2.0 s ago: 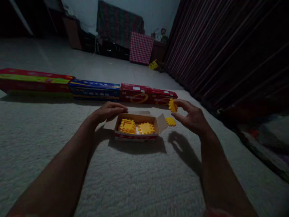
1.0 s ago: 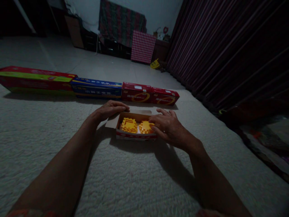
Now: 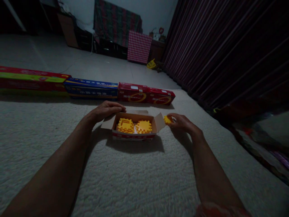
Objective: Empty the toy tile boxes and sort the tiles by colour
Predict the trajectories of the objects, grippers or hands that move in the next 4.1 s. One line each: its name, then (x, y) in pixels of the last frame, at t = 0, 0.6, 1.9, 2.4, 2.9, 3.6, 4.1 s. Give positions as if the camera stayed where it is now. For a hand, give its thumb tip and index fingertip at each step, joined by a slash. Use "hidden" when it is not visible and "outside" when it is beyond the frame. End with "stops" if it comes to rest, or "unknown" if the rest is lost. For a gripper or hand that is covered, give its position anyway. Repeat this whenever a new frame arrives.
yellow toy tile: (159, 118) (141, 114) (144, 126) (144, 126) (144, 126) (144, 126) hidden
yellow toy tile: hidden hidden (166, 119) (167, 120) (169, 117) (142, 116) (145, 123)

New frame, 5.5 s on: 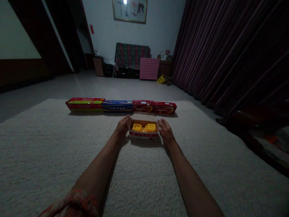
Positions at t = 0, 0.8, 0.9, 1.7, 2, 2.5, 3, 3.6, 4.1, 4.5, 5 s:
small red and white cardboard box: (144, 129) (144, 129) (144, 128) (142, 128) (142, 128) (142, 128) (142, 129) (142, 129) (138, 136) (128, 146) (130, 145)
left hand: (131, 118)/(130, 116) (135, 122)/(134, 113) (135, 122)/(135, 116) (129, 122)/(134, 116) (132, 124)/(134, 117) (133, 126)/(135, 119) (132, 129)/(133, 124) (133, 127)/(136, 123) (129, 133)/(131, 129) (119, 144)/(121, 134) (119, 142)/(121, 132)
right hand: (159, 121)/(159, 118) (154, 127)/(156, 118) (154, 127)/(156, 118) (152, 125)/(151, 123) (151, 125)/(151, 124) (151, 127)/(150, 125) (151, 128)/(150, 126) (150, 129)/(149, 124) (149, 132)/(146, 125) (136, 144)/(137, 136) (141, 142)/(143, 133)

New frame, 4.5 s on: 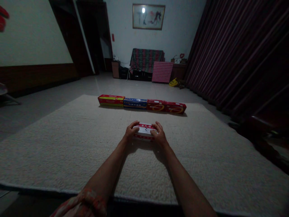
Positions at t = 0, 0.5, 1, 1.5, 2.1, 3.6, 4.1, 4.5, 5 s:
left hand: (139, 128)/(139, 123) (138, 128)/(139, 122) (138, 126)/(139, 122) (139, 125)/(139, 121) (141, 129)/(139, 120) (141, 132)/(142, 129) (142, 129)/(144, 128) (142, 130)/(146, 125) (142, 125)/(144, 121)
right hand: (151, 130)/(151, 126) (155, 129)/(156, 124) (155, 129)/(156, 124) (154, 134)/(154, 124) (155, 134)/(154, 125) (151, 134)/(148, 129) (152, 130)/(147, 129) (151, 127)/(147, 128) (157, 126)/(153, 123)

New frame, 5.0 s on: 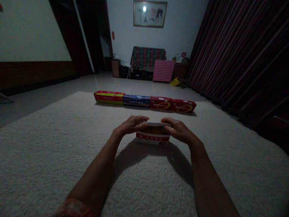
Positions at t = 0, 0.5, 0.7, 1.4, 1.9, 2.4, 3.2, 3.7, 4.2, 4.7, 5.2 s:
small red and white cardboard box: (153, 134) (153, 133) (153, 133) (151, 133) (153, 133) (152, 133) (153, 133) (152, 132) (146, 122) (143, 119) (143, 120)
pile of yellow toy tiles: hidden (153, 132) (153, 132) (153, 132) (153, 132) (153, 132) (153, 132) (152, 131) (144, 125) (142, 122) (142, 123)
left hand: (147, 125)/(148, 121) (139, 116)/(138, 112) (140, 117)/(141, 116) (147, 127)/(144, 125) (138, 120)/(143, 118) (132, 124)/(135, 122) (139, 124)/(141, 115) (137, 124)/(140, 121) (132, 116)/(134, 112) (130, 116)/(132, 111) (129, 114)/(131, 113)
right hand: (165, 127)/(160, 123) (168, 118)/(170, 115) (166, 119)/(166, 116) (159, 129)/(158, 124) (173, 128)/(168, 124) (174, 132)/(173, 136) (167, 130)/(167, 123) (167, 129)/(164, 124) (160, 121)/(158, 115) (156, 121)/(154, 115) (157, 117)/(156, 117)

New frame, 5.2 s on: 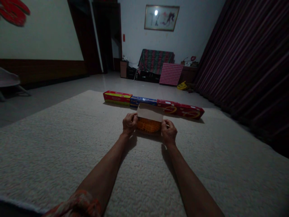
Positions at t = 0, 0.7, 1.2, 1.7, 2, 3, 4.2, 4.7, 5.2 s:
small red and white cardboard box: (149, 122) (148, 122) (149, 121) (149, 119) (150, 118) (150, 117) (166, 137) (183, 145) (183, 144)
pile of yellow toy tiles: (148, 126) (147, 126) (146, 131) (145, 131) (145, 130) (147, 142) stops
left hand: (136, 116)/(138, 115) (137, 115)/(137, 115) (136, 114)/(136, 114) (136, 113)/(136, 113) (137, 113)/(136, 113) (137, 112)/(137, 112) (151, 120)/(151, 124) (164, 130)/(165, 131) (161, 125)/(163, 121)
right hand: (164, 121)/(162, 121) (160, 121)/(158, 123) (161, 122)/(160, 121) (159, 124)/(160, 122) (161, 121)/(161, 122) (162, 119)/(162, 121) (181, 126)/(180, 130) (202, 138)/(200, 139) (211, 136)/(208, 133)

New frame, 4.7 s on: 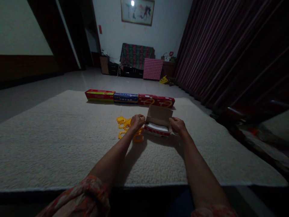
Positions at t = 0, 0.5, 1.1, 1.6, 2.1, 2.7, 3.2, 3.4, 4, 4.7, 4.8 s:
small red and white cardboard box: (158, 127) (158, 126) (158, 126) (158, 125) (155, 125) (156, 126) (157, 126) (157, 126) (157, 126) (170, 119) (176, 117)
left hand: (143, 118)/(144, 118) (141, 114)/(142, 111) (149, 121)/(147, 111) (147, 120)/(148, 112) (146, 116)/(147, 114) (148, 117)/(148, 115) (149, 121)/(150, 118) (150, 122)/(150, 120) (149, 122)/(149, 122) (145, 113)/(145, 113) (142, 110)/(143, 111)
right hand: (170, 119)/(169, 121) (174, 117)/(174, 115) (168, 122)/(173, 115) (169, 117)/(168, 118) (163, 122)/(164, 123) (162, 123)/(162, 122) (164, 125)/(164, 123) (164, 127)/(164, 125) (161, 132)/(162, 128) (174, 124)/(174, 119) (180, 121)/(181, 117)

